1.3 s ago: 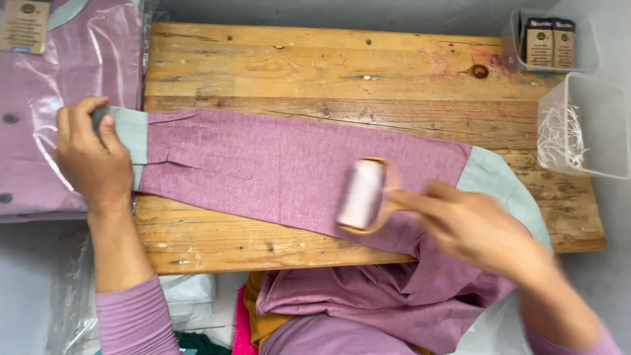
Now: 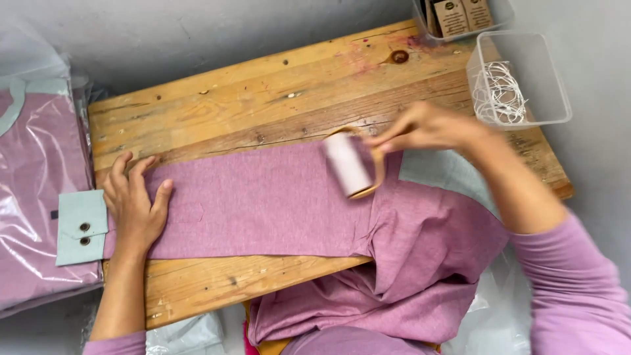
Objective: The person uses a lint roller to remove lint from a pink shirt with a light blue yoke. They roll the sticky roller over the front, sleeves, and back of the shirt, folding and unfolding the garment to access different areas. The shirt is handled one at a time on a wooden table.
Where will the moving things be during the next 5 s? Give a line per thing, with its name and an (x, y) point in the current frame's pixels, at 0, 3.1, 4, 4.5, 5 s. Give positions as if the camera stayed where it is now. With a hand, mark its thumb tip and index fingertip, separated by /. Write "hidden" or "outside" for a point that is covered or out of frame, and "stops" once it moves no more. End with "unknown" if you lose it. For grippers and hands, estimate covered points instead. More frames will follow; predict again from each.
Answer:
pink shirt with light blue yoke: (394, 232) (296, 177) (291, 183) (303, 201) (310, 210)
lint roller with yellow handle: (357, 163) hidden (439, 72) stops
left hand: (169, 182)/(154, 161) outside (197, 337)/(180, 340) (213, 332)/(217, 331) (165, 339)/(136, 353)
right hand: (383, 159)/(367, 151) (563, 36)/(540, 32) (427, 264)/(421, 245) (473, 276)/(475, 238) (478, 253)/(492, 241)

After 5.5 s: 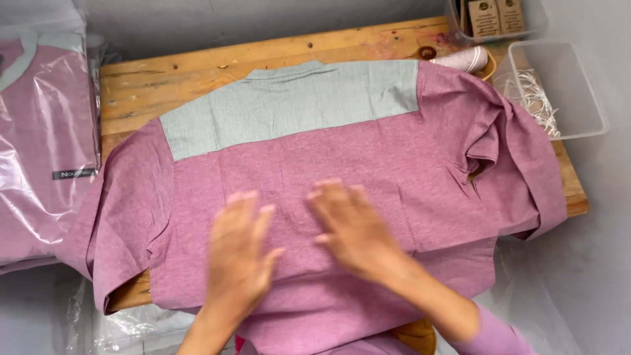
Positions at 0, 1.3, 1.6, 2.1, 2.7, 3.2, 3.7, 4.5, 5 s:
pink shirt with light blue yoke: (315, 197) (297, 200) stops
lint roller with yellow handle: (467, 63) (483, 32) (347, 63) (227, 110) (164, 104) (334, 192) (288, 74) (343, 66) (399, 130)
left hand: (283, 248)/(271, 206) (151, 112)/(151, 109) (147, 110)/(152, 111) (163, 117)/(154, 109) (107, 109)/(114, 99) (132, 101)/(129, 99) (165, 117)/(155, 109) stops
right hand: (315, 242)/(310, 194) (483, 67)/(510, 32) (371, 81)/(382, 57) (231, 131)/(237, 126) (178, 120)/(170, 113) (356, 217)/(363, 213) (291, 94)/(295, 85) (348, 81)/(348, 72) (404, 146)/(411, 142)

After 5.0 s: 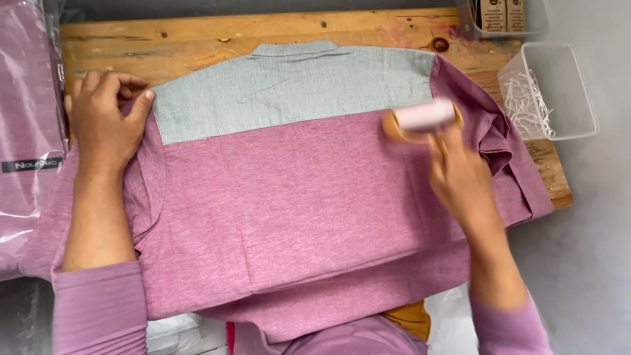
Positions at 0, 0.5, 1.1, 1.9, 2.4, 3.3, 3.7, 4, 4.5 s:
lint roller with yellow handle: (425, 123) (446, 139) (171, 86) (238, 72) (358, 82) (421, 99) (346, 162) (176, 148) (338, 197)
left hand: (150, 93)/(140, 86) (148, 96)/(139, 88) (100, 80)/(117, 76) (97, 75)/(111, 73) (95, 73)/(104, 69) (118, 81)/(124, 83) (105, 78)/(121, 86) (94, 76)/(115, 83) (69, 213)/(61, 186)
right hand: (434, 142)/(438, 137) (460, 162)/(462, 149) (199, 87)/(205, 76) (258, 65)/(269, 53) (387, 82)/(391, 73) (449, 113)/(452, 103) (374, 168)/(381, 154) (205, 164)/(219, 150) (393, 221)/(371, 186)

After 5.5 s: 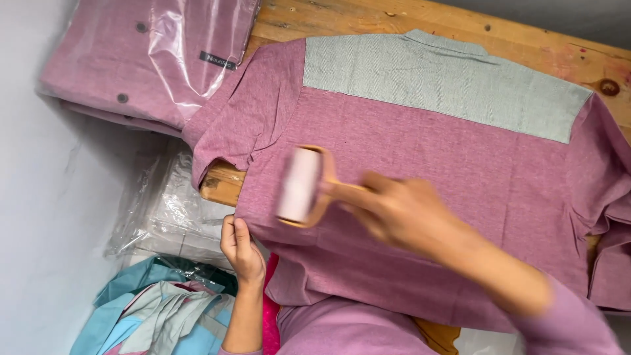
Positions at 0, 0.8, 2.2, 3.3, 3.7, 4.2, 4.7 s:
lint roller with yellow handle: (310, 187) (382, 129) outside (522, 220) (573, 253) (535, 108) (576, 300)
left hand: (235, 222)/(248, 231) (278, 151)/(277, 129) (285, 146)/(278, 121) (289, 146)/(281, 121) (284, 146)/(278, 120) (285, 147)/(279, 121) (254, 147)/(261, 143)
right hand: (348, 208)/(331, 195) (409, 156)/(400, 129) outside (572, 255)/(541, 221) (630, 295)/(611, 260) (534, 149)/(547, 111) outside/(611, 323)

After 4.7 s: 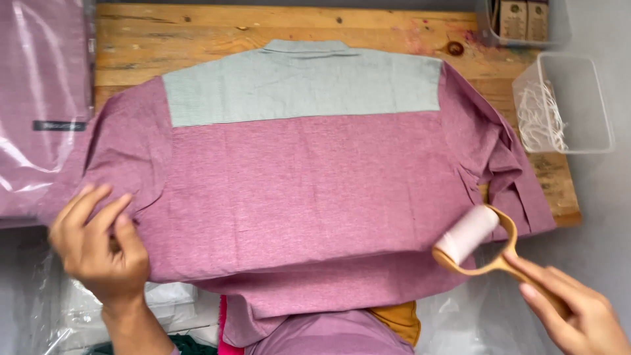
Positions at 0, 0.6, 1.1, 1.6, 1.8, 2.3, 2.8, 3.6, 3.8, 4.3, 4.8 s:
pink shirt with light blue yoke: (311, 182) (311, 182) (311, 182) (320, 165) (313, 160) (314, 181) stops
lint roller with yellow handle: (479, 243) (159, 220) (490, 99) (443, 25) (441, 13) (334, 207) (211, 211) (394, 209) (514, 242) (423, 59) (472, 237)
left hand: (116, 207)/(126, 199) (155, 279)/(158, 277) (80, 164)/(83, 146) (130, 56)/(113, 48) (115, 31)/(100, 17) (35, 295)/(35, 291) (145, 246)/(130, 236) (139, 212)/(122, 205) (141, 219)/(127, 203) (147, 214)/(133, 202) (145, 219)/(135, 207)
right hand: (524, 291)/(508, 253) (204, 229)/(175, 220) (496, 143)/(509, 127) (461, 68)/(473, 62) (458, 63)/(472, 51) (384, 220)/(363, 200) (253, 215)/(231, 207) (442, 223)/(417, 198) (571, 282)/(554, 244) (437, 82)/(428, 66) (497, 295)/(489, 256)

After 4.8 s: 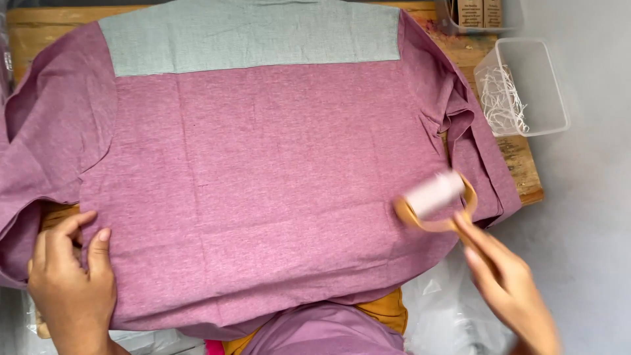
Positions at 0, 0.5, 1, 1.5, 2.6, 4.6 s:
lint roller with yellow handle: (439, 203) (305, 35) (439, 194) (339, 196) (281, 176) (452, 57)
left hand: (103, 230)/(90, 218) (108, 222)/(100, 208) (111, 227)/(102, 215) (102, 222)/(94, 211) (129, 292)/(131, 284) (93, 322)/(109, 332)
right hand: (468, 253)/(456, 219) (322, 58)/(313, 40) (481, 237)/(465, 206) (384, 206)/(365, 191) (310, 180)/(288, 177) (448, 240)/(452, 233)

